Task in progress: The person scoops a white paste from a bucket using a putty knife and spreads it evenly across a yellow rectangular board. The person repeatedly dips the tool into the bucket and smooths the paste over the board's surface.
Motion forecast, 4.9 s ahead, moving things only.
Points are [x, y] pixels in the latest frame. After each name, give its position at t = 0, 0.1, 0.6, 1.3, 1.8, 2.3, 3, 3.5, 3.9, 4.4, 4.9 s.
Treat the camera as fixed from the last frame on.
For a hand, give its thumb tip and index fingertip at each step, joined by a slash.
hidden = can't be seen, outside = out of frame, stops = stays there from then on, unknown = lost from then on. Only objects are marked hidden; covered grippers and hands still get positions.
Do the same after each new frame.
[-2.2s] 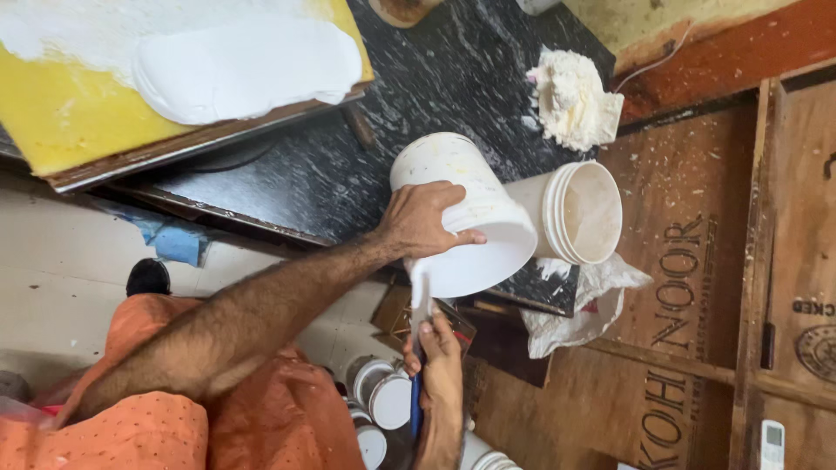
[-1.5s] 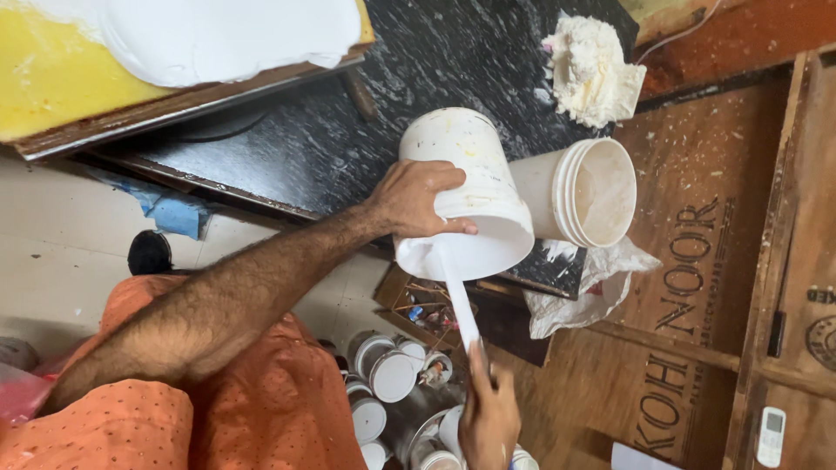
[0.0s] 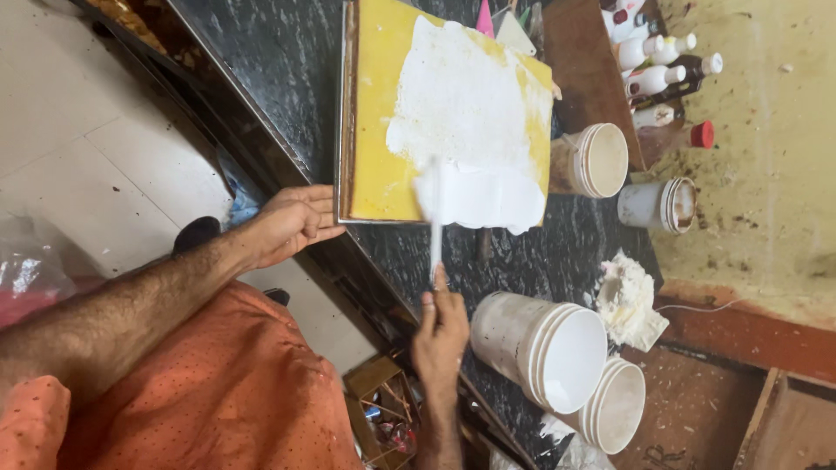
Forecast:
blue-handled metal spatula: [436, 256] [430, 258] [409, 261] [464, 312] [463, 294] [441, 290] [493, 316] outside [509, 459] [497, 415] [502, 412]
large white plastic bucket: [538, 350] [538, 350] [538, 350] [538, 350] [538, 350] [538, 350] [538, 350] [563, 359] [596, 398] [597, 393] [595, 388]
yellow rectangular board with white coating: [447, 117] [444, 121] [437, 124] [414, 123] [406, 119] [401, 118] [401, 123] [354, 139] stops
left hand: [312, 236]/[345, 196] [315, 238]/[348, 202] [330, 252]/[363, 215] [314, 267]/[338, 217] [328, 286]/[349, 231] [331, 288]/[351, 233] [333, 291]/[350, 237] [544, 334]/[515, 302] [539, 409]/[539, 368] [537, 390]/[526, 348] [523, 394]/[518, 351]
right hand: [428, 303]/[439, 273] [426, 300]/[436, 269] [407, 309]/[414, 278] [450, 339]/[466, 318] [441, 318]/[461, 295] [427, 323]/[446, 301] [467, 348]/[494, 324] outside outside/[519, 452] [495, 430]/[501, 404] [499, 429]/[499, 410]

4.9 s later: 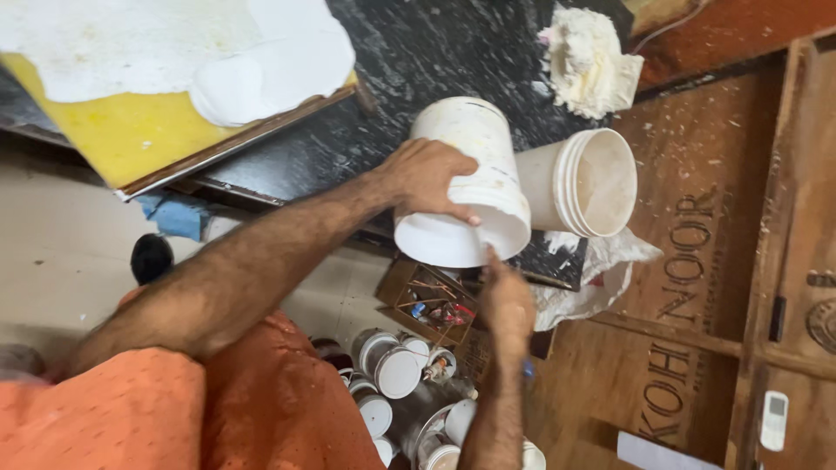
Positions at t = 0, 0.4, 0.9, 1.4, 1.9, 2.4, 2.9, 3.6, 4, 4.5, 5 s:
blue-handled metal spatula: [489, 252] [419, 272] [448, 278] [482, 281] [436, 271] [489, 276] [493, 254] [484, 274] [429, 307] [452, 303] [484, 302]
large white plastic bucket: [464, 183] [481, 170] [484, 184] [489, 191] [490, 190] [479, 190] [484, 177] [473, 163] [472, 162] [474, 185] [481, 149]
left hand: [473, 227]/[456, 185] [465, 219]/[436, 185] [468, 239]/[446, 199] [474, 257]/[456, 213] [475, 254]/[452, 213] [467, 258]/[449, 214] [476, 198]/[438, 187] [469, 176]/[432, 175] [470, 179]/[439, 173] [477, 248]/[454, 205] [474, 155]/[453, 159]
right hand: [490, 269]/[486, 251] [425, 292]/[425, 266] [441, 296]/[446, 263] [470, 299]/[478, 268] [428, 293]/[427, 274] [477, 315]/[493, 282] [476, 272]/[499, 249] [483, 312]/[470, 300] [430, 353]/[415, 358] [463, 340]/[456, 304] [478, 357]/[472, 331]

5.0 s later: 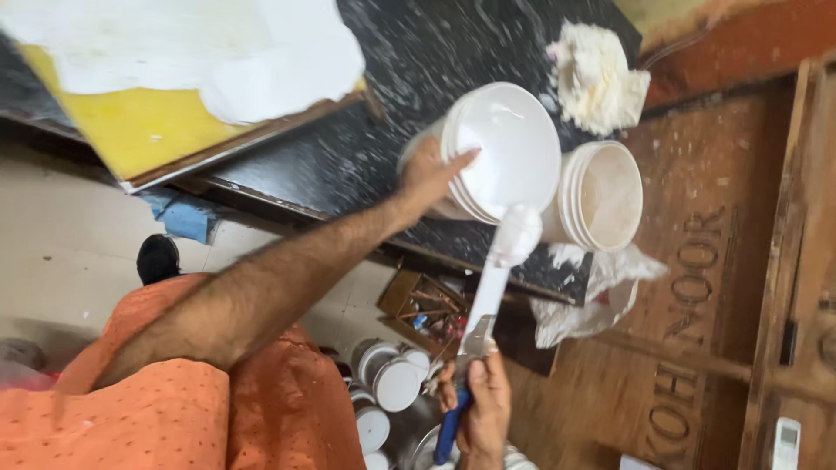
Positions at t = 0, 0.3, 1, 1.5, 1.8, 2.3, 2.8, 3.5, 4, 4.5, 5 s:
blue-handled metal spatula: [486, 307] [433, 203] [316, 183] [307, 201] [403, 173] [367, 162] [364, 162] [360, 161] [334, 176] [600, 229] [574, 320]
large white plastic bucket: [486, 154] [480, 164] [480, 164] [480, 164] [480, 164] [480, 164] [480, 164] [480, 164] [480, 164] [480, 164] [512, 186]
yellow rectangular board with white coating: [176, 52] [176, 52] outside [197, 1] [190, 21] [193, 1] [200, 14] [199, 21] [205, 21] [197, 55] [197, 55]
left hand: [479, 160]/[458, 164] [334, 228]/[337, 222] [147, 203]/[172, 142] [196, 217]/[209, 149] [240, 210]/[238, 152] [237, 195]/[227, 135] [252, 196]/[250, 134] [250, 198]/[249, 135] [253, 196]/[246, 134] [356, 208]/[355, 187] [559, 188]/[537, 158]
right hand: [480, 362]/[473, 335] [439, 269]/[429, 258] [337, 229]/[329, 196] [327, 254]/[313, 221] [394, 220]/[401, 185] [365, 209]/[371, 177] [365, 206]/[370, 171] [369, 205]/[374, 174] [347, 228]/[346, 199] [556, 294]/[590, 264] [568, 376]/[578, 341]

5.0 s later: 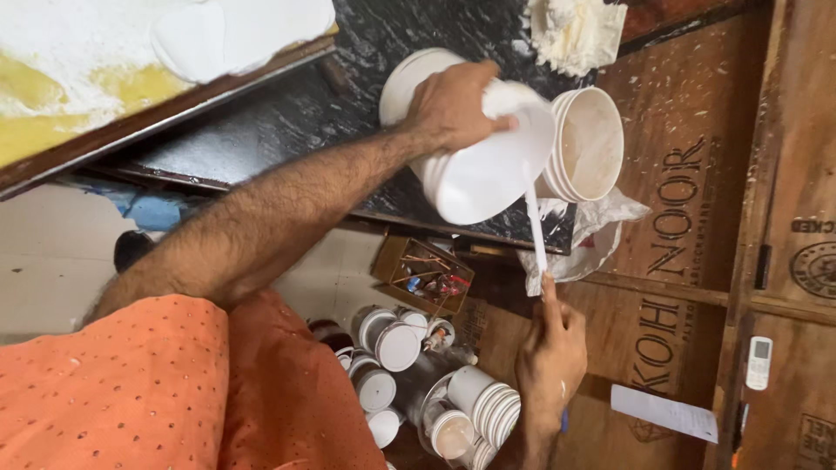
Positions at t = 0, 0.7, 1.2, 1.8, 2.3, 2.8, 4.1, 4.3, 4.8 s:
blue-handled metal spatula: [541, 261] [437, 252] [427, 305] [414, 273] [461, 200] [320, 98] [295, 113] [228, 165] [336, 143]
large white plastic bucket: [466, 136] [449, 142] [442, 138] [439, 132] [413, 133] stops
yellow rectangular board with white coating: [124, 52] [124, 52] [124, 52] [124, 52] [124, 52] outside outside outside outside
left hand: [512, 129]/[487, 101] [466, 183]/[434, 142] [456, 178]/[424, 141] [466, 168]/[425, 139] [350, 175]/[349, 162] outside/[0, 109] [74, 194]/[85, 126] [92, 199]/[96, 126] [172, 210]/[155, 149]
right hand: [540, 317]/[546, 281] [433, 261]/[439, 238] [439, 355]/[437, 321] [424, 315]/[416, 291] [465, 260]/[462, 231] [331, 151]/[329, 113] [318, 157]/[307, 126] [267, 211]/[238, 174] [345, 198]/[340, 160]

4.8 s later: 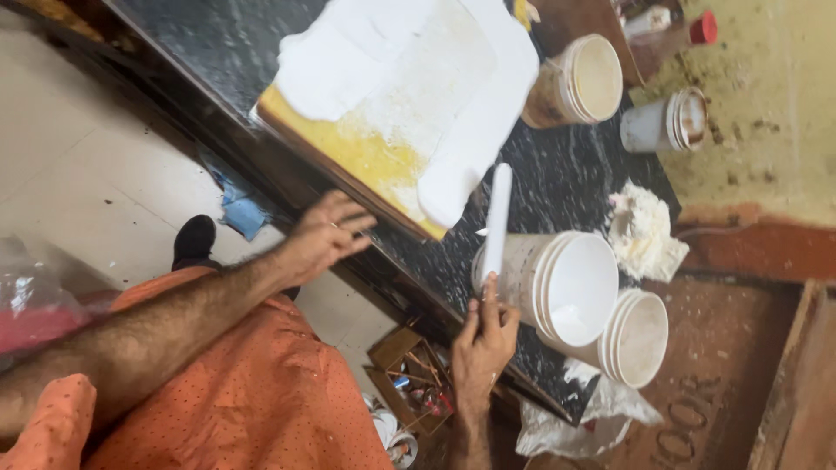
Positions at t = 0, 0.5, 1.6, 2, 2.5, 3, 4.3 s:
blue-handled metal spatula: [492, 264] [460, 261] [613, 436] [566, 414] [547, 409] [473, 371] [490, 382]
large white plastic bucket: [547, 285] [547, 285] [572, 289] [592, 348] [590, 350] [578, 326] [579, 331]
yellow rectangular board with white coating: [402, 94] [400, 84] [361, 112] stops
left hand: [345, 247]/[354, 197] [364, 243]/[377, 191] [571, 276]/[527, 237] [589, 364]/[575, 323] [579, 384]/[577, 338] [547, 356]/[538, 312] [542, 379]/[531, 332]
right hand: [474, 305]/[492, 278] [450, 301]/[467, 273] outside [553, 434]/[568, 412] [533, 417]/[546, 389] [482, 390]/[488, 370] [470, 386]/[484, 360]

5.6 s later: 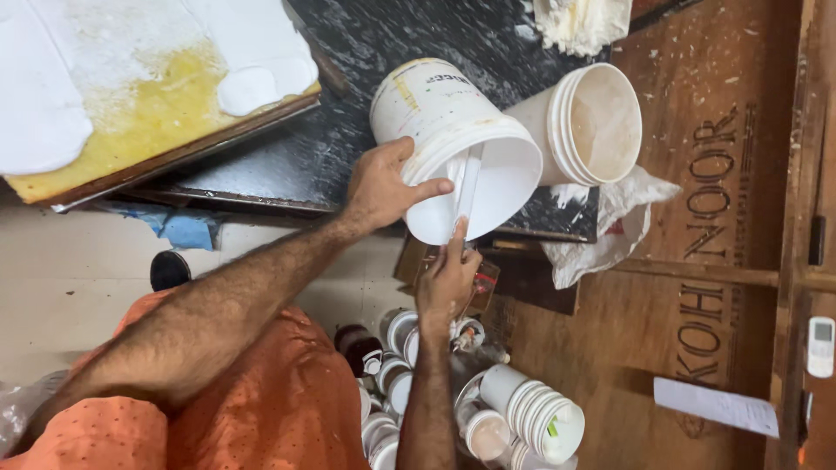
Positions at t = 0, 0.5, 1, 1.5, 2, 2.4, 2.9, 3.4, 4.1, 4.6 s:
blue-handled metal spatula: [462, 217] [473, 312] [419, 297] [497, 274] [403, 144] [332, 91] [285, 67] [286, 56] [225, 123] [304, 139]
large white plastic bucket: [453, 150] [454, 162] [461, 157] [434, 156] stops
yellow rectangular board with white coating: [137, 63] [137, 63] [137, 63] [137, 63] outside [157, 5] outside outside outside [141, 1]
left hand: [452, 191]/[409, 179] [456, 216]/[428, 178] [475, 201]/[445, 158] [366, 174]/[364, 161] [155, 191]/[154, 141] outside/[25, 103] outside outside/[1, 94] outside/[52, 106] [135, 195]/[121, 159]
right hand: [446, 250]/[465, 221] [480, 371]/[479, 330] [423, 331]/[416, 308] [490, 337]/[480, 294] [420, 237]/[407, 197] [357, 155]/[348, 133] [307, 108]/[295, 72] [305, 102]/[290, 58] [274, 180]/[253, 146] [325, 196]/[316, 157]

